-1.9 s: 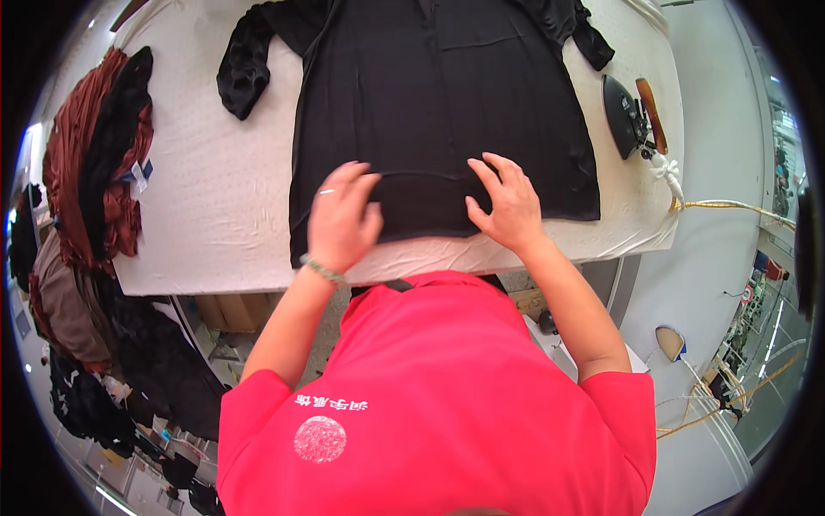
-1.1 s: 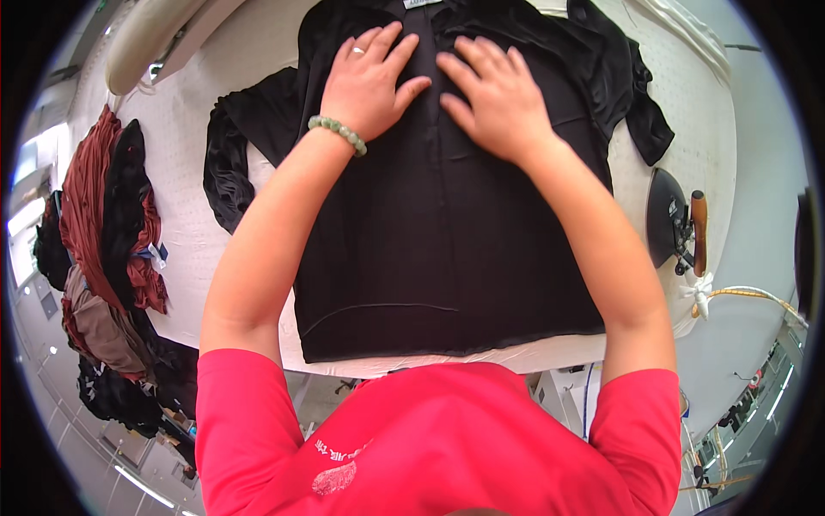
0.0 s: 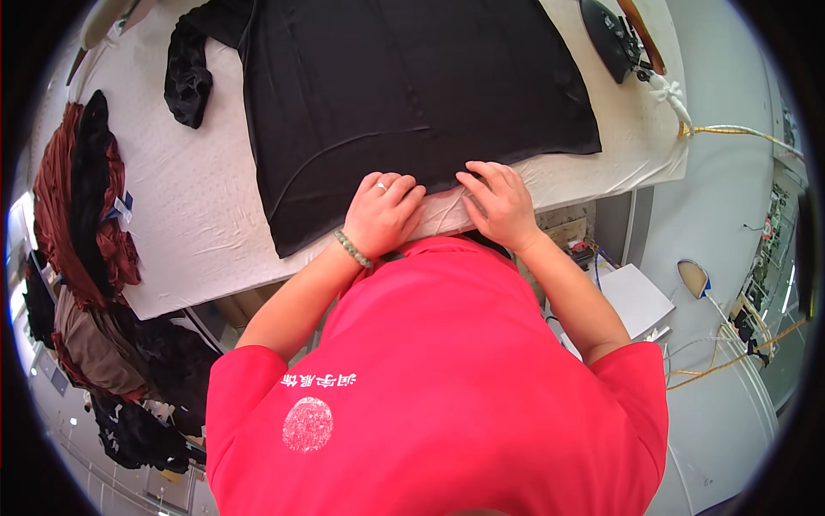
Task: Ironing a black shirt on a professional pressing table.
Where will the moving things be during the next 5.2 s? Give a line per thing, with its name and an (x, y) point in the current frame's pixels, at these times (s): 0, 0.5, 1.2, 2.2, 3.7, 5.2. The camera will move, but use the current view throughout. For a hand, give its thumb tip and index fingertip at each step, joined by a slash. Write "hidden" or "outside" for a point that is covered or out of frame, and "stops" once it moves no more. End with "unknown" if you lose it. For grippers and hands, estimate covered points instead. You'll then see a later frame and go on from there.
black long-sleeved shirt: (406, 64) (416, 64) (423, 53) (388, 29) (390, 8) (380, 24)
steam iron with wooden handle: (619, 39) (619, 39) (619, 39) (619, 39) (619, 39) outside
left hand: (420, 208)/(427, 185) (440, 205)/(442, 179) (452, 210)/(444, 169) outside outside outside
right hand: (472, 195)/(464, 171) (529, 169)/(531, 156) (586, 133)/(589, 138) (416, 8)/outside unknown

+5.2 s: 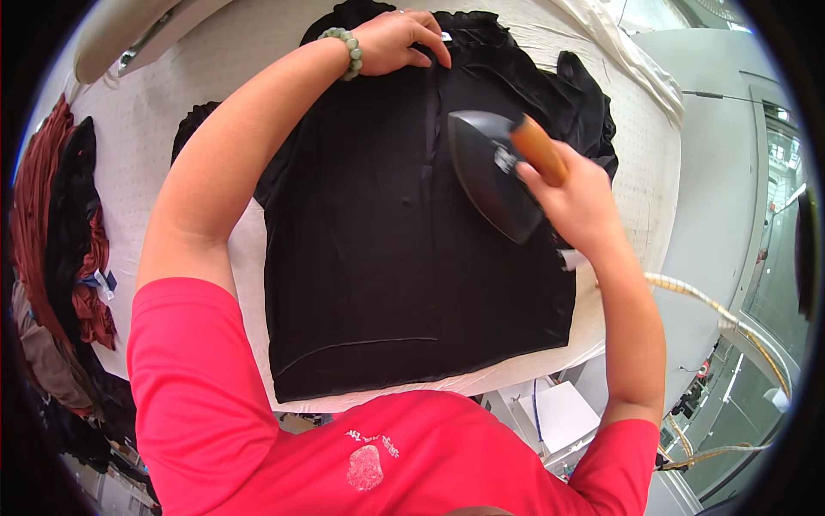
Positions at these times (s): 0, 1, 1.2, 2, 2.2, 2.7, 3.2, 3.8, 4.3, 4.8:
black long-sleeved shirt: (419, 206) (417, 209) (414, 209) (413, 214) (413, 215) (414, 213) (414, 210) (418, 229) (418, 229) (408, 221)
steam iron with wooden handle: (505, 170) (459, 141) (466, 217) (476, 187) (473, 159) (495, 173) (453, 170) (441, 244) (446, 355) (466, 346)
left hand: (425, 64)/(443, 64) (433, 60)/(444, 59) (433, 59)/(444, 60) (444, 67)/(442, 56) (441, 65)/(441, 55) (445, 66)/(445, 58) (441, 69)/(446, 59) (313, 263)/(327, 233) (267, 344)/(247, 333) (268, 341)/(263, 346)
right hand: (526, 169)/(538, 148) (475, 135)/(496, 127) (490, 217)/(507, 190) (487, 185)/(506, 176) (485, 147)/(506, 148) (508, 165)/(525, 156) (466, 169)/(490, 145) (454, 253)/(475, 233) (459, 384)/(461, 362) (472, 361)/(492, 331)

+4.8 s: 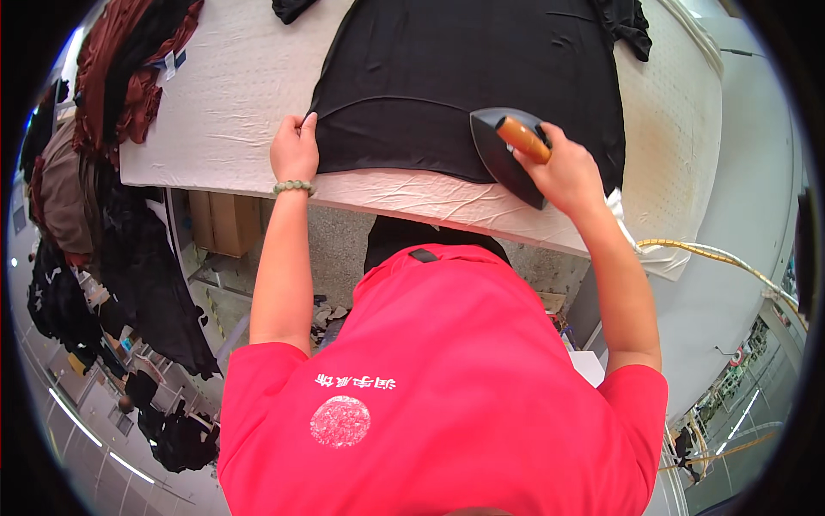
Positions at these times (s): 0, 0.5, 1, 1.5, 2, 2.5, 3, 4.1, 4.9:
black long-sleeved shirt: (470, 45) (467, 51) (454, 50) (454, 53) (456, 62) (461, 68) (486, 67) (519, 56) (506, 63)
steam iron with wooden handle: (513, 152) (370, 121) (382, 121) (438, 127) (504, 203) (531, 205) (618, 203) (652, 179) (592, 216)
left hand: (309, 115)/(300, 127) (310, 124)/(305, 133) (311, 167)/(305, 171) (306, 170)/(301, 177) (303, 168)/(299, 175) (296, 166)/(288, 166) (457, 200)/(461, 180) (467, 201)/(471, 181) (464, 165)/(463, 179)
right hand: (520, 154)/(542, 131) (370, 128)/(390, 106) (388, 124)/(409, 95) (439, 121)/(473, 101) (519, 219)/(534, 194) (540, 212)/(561, 195) (631, 201)/(639, 203) (620, 196)/(627, 196) (610, 220)/(619, 207)

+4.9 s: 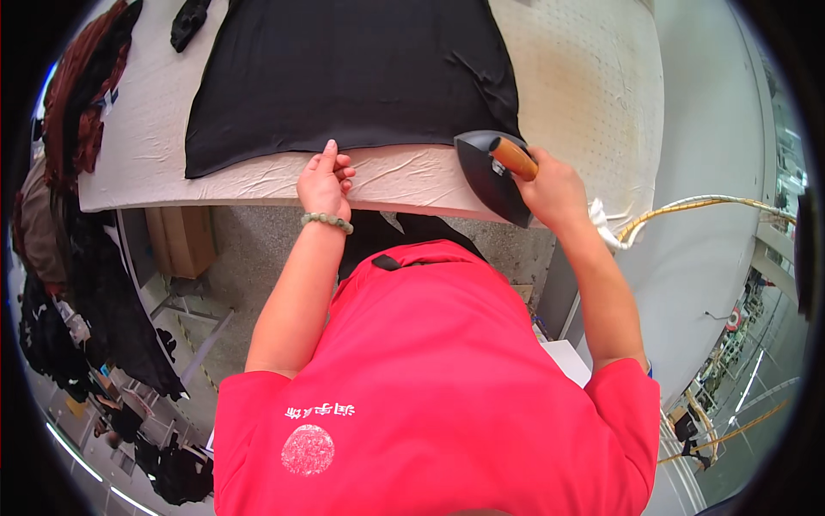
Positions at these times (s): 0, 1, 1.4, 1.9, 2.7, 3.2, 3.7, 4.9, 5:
black long-sleeved shirt: (358, 32) (347, 46) (333, 50) (331, 55) (337, 64) (341, 64) stops
steam iron with wooden handle: (498, 172) (408, 156) (410, 158) (255, 168) (366, 178) (294, 174) (377, 159) (381, 138) (377, 141)
left hand: (329, 141)/(333, 156) (195, 132)/(175, 148) (195, 136)/(189, 145) (200, 172)/(196, 175) (200, 168)/(189, 167) (195, 167)/(192, 173) (194, 164)/(190, 167) (320, 181)/(321, 156) (320, 177)/(316, 151)
right hand: (517, 170)/(528, 153) (422, 159)/(433, 128) (414, 164)/(438, 127) (235, 189)/(270, 158) (367, 184)/(389, 153) (294, 190)/(311, 157) (369, 164)/(407, 135) (386, 152)/(404, 126) (380, 151)/(396, 122)

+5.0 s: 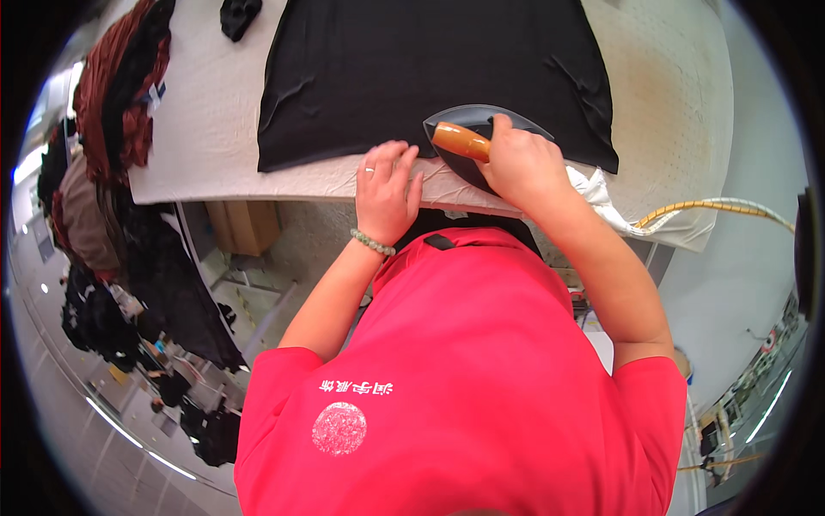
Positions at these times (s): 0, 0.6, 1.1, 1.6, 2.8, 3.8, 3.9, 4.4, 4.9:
black long-sleeved shirt: (432, 32) (432, 32) (432, 32) (432, 32) (396, 26) (390, 26) (388, 26) (400, 21) (423, 24)
steam iron with wooden handle: (480, 144) (467, 154) (437, 123) (595, 142) hidden hidden hidden hidden (666, 145)
left hand: (421, 178)/(417, 152) (438, 170)/(424, 137) (449, 202)/(447, 178) (403, 181)/(401, 167) (430, 86)/(434, 73) (433, 112)/(437, 71) (432, 116)/(436, 71) (433, 116)/(436, 73) (438, 133)/(435, 78)
right hand: (487, 158)/(501, 127) (510, 164)/(513, 126) (478, 108)/(490, 86) (622, 148)/(627, 129) (443, 148)/(445, 153) (433, 135)/(424, 143) (433, 134)/(423, 145) (432, 136)/(418, 155) (444, 160)/(444, 174)

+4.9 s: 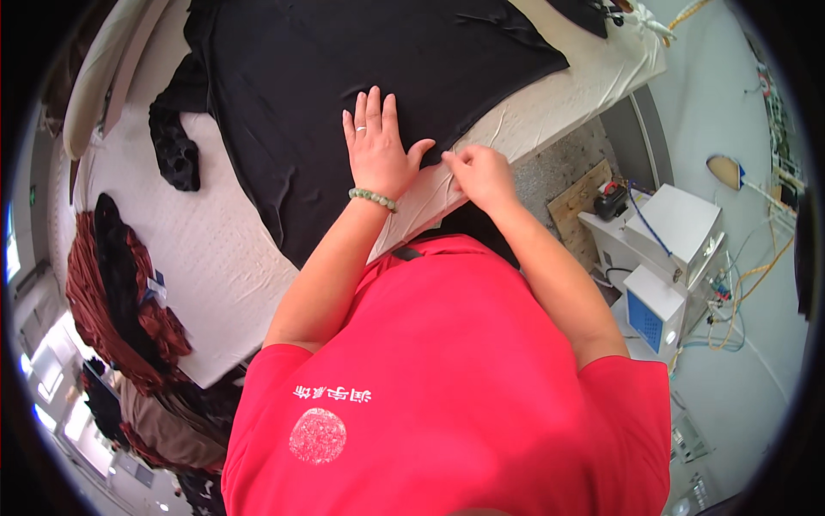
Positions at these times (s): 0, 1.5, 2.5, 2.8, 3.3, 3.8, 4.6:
black long-sleeved shirt: (342, 64) (370, 95) (370, 92) (371, 95) (369, 97) (357, 54) (374, 43)
steam iron with wooden handle: (586, 10) outside (506, 90) (468, 122) (509, 86) (548, 79) (548, 3)
left hand: (426, 138)/(389, 97) (408, 200)/(399, 201) (429, 152)/(440, 164) (429, 156)/(437, 170) (429, 157)/(436, 170) (420, 170)/(428, 183) outside
right hand: (447, 155)/(455, 167) outside (516, 90)/(511, 63) (473, 121)/(478, 89) (510, 79)/(519, 58) (572, 70)/(565, 52) outside

